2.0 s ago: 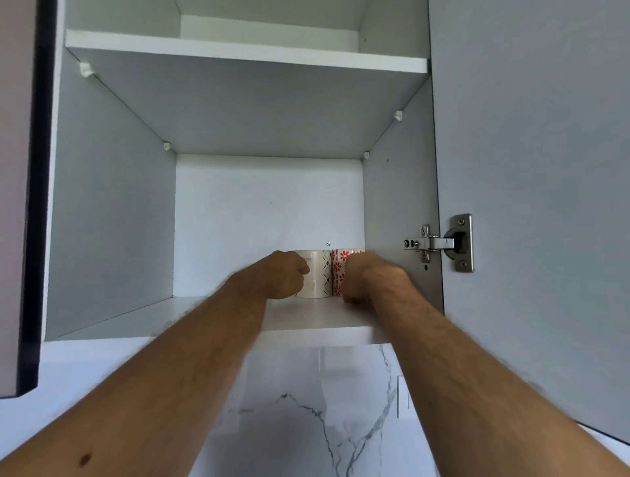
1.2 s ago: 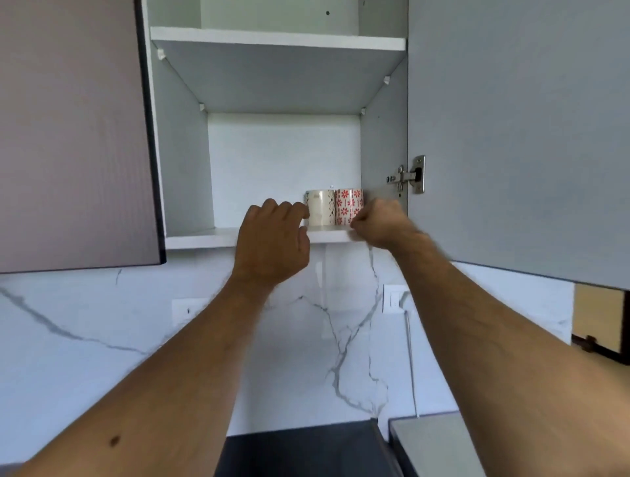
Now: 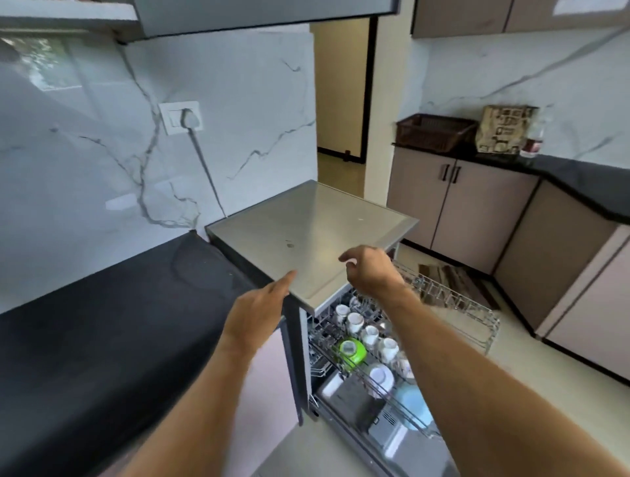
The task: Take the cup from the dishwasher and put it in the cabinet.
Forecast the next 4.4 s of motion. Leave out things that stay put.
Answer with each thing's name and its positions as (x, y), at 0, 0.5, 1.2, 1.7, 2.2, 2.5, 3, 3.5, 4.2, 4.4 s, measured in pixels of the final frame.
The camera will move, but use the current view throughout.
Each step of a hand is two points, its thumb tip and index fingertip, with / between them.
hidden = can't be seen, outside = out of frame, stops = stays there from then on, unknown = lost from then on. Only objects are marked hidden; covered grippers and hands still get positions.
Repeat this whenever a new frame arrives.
dark blue mug: hidden (418, 314) (418, 314) (418, 314) (417, 313) (427, 306) (449, 288) (406, 196) outside outside
left hand: (275, 306)/(291, 274) (389, 336)/(415, 301) (408, 316)/(414, 288) (394, 317)/(400, 292) (387, 320)/(390, 296) (400, 307)/(392, 287) (415, 296)/(399, 271) (337, 231)/(307, 191) outside outside
right hand: (353, 266)/(341, 261) (471, 304)/(453, 291) (449, 302)/(447, 289) (427, 320)/(426, 293) (414, 322)/(417, 303) (420, 315)/(429, 298) (439, 302)/(447, 281) (392, 223)/(398, 185) (52, 15)/outside outside

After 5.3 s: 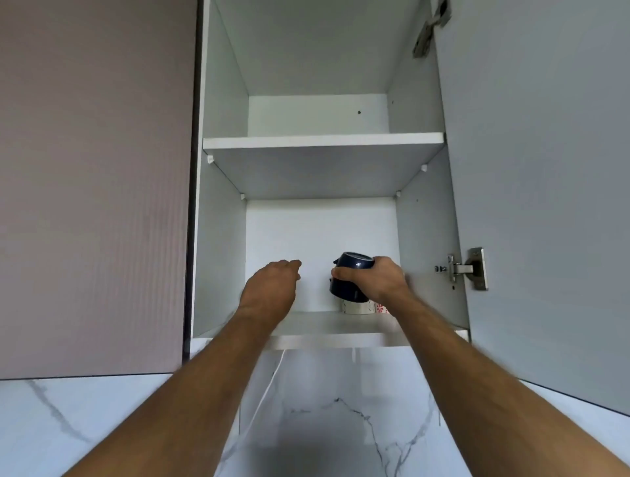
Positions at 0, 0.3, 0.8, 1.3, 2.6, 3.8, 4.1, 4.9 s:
dark blue mug: (351, 276) (327, 276) (316, 292) (321, 299) stops
left hand: (283, 276)/(295, 261) (286, 274)/(290, 265) (291, 294)/(300, 289) (292, 307)/(307, 298) (289, 304)/(296, 295) (292, 293)/(298, 283) (298, 262)/(289, 272) outside/(348, 427)
right hand: (333, 272)/(348, 269) (307, 275)/(335, 266) (300, 296)/(322, 284) (309, 301)/(326, 289) (322, 293)/(321, 296) (335, 279)/(331, 283) (349, 288)/(344, 288) (451, 440)/(431, 401)

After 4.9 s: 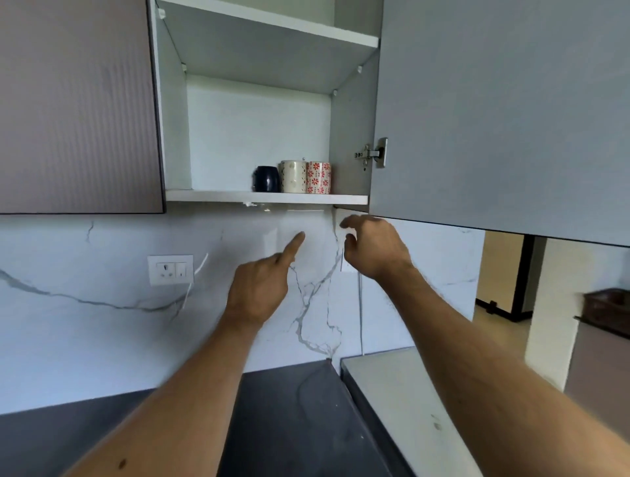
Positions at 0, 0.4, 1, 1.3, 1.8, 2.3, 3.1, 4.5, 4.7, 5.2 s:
left hand: (281, 269)/(296, 234) (350, 366)/(364, 337) outside outside outside outside outside outside outside outside
right hand: (351, 236)/(343, 222) (456, 316)/(438, 297) outside/(605, 471) outside outside outside outside outside outside outside

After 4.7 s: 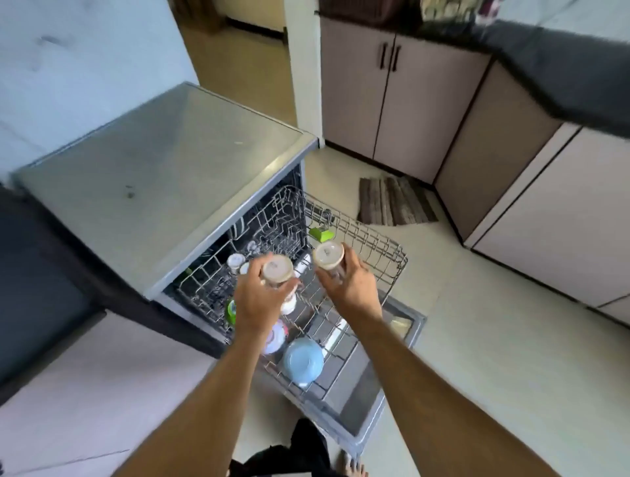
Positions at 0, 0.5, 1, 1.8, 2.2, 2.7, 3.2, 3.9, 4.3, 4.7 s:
white cup with blue flowers: (279, 271) (92, 249) outside hidden hidden hidden hidden hidden hidden hidden
white cup with blue flowers: (330, 258) (201, 200) outside hidden hidden hidden hidden outside hidden hidden
left hand: (299, 281)/(276, 260) (123, 262)/(50, 240) unknown
right hand: (314, 266)/(336, 245) (173, 229)/(204, 185) outside unknown

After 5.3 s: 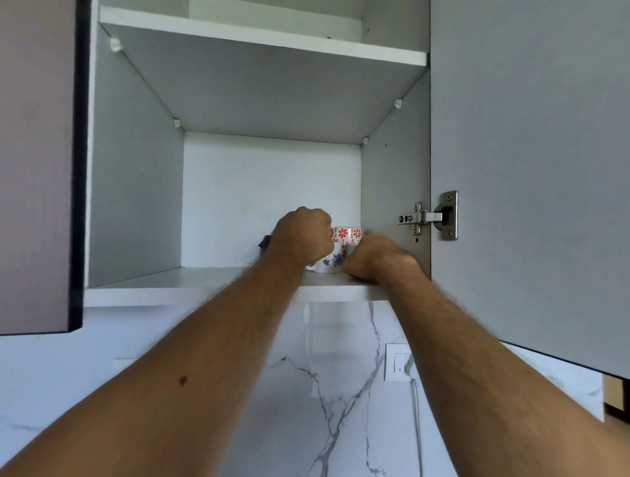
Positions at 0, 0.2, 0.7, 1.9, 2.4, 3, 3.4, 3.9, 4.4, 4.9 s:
left hand: (320, 238)/(322, 237) (320, 234)/(320, 228) (245, 313)/(272, 272) unknown
right hand: (348, 257)/(359, 249) (349, 260)/(363, 255) (377, 316)/(380, 323) unknown

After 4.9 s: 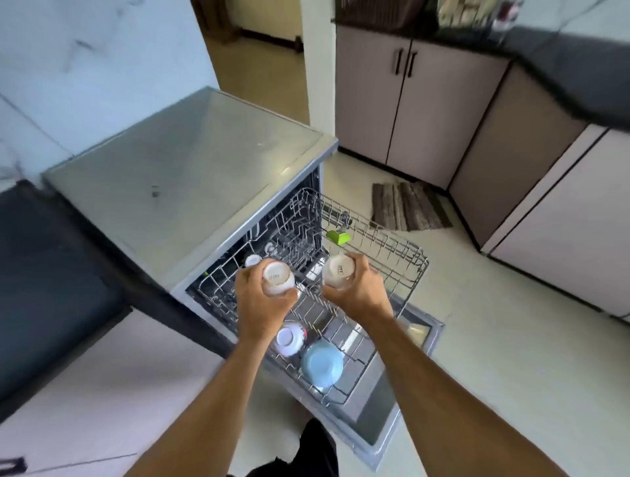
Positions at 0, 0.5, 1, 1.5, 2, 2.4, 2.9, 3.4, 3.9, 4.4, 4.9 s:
white cup with dark patterned band: (279, 278) (189, 319) outside hidden hidden hidden hidden hidden hidden hidden hidden
plain white rounded cup: (339, 271) (282, 294) outside hidden hidden hidden hidden hidden hidden hidden hidden
left hand: (295, 293)/(276, 265) (218, 333)/(182, 304) outside unknown
right hand: (324, 286)/(346, 259) (257, 319)/(292, 268) outside/(22, 292) unknown

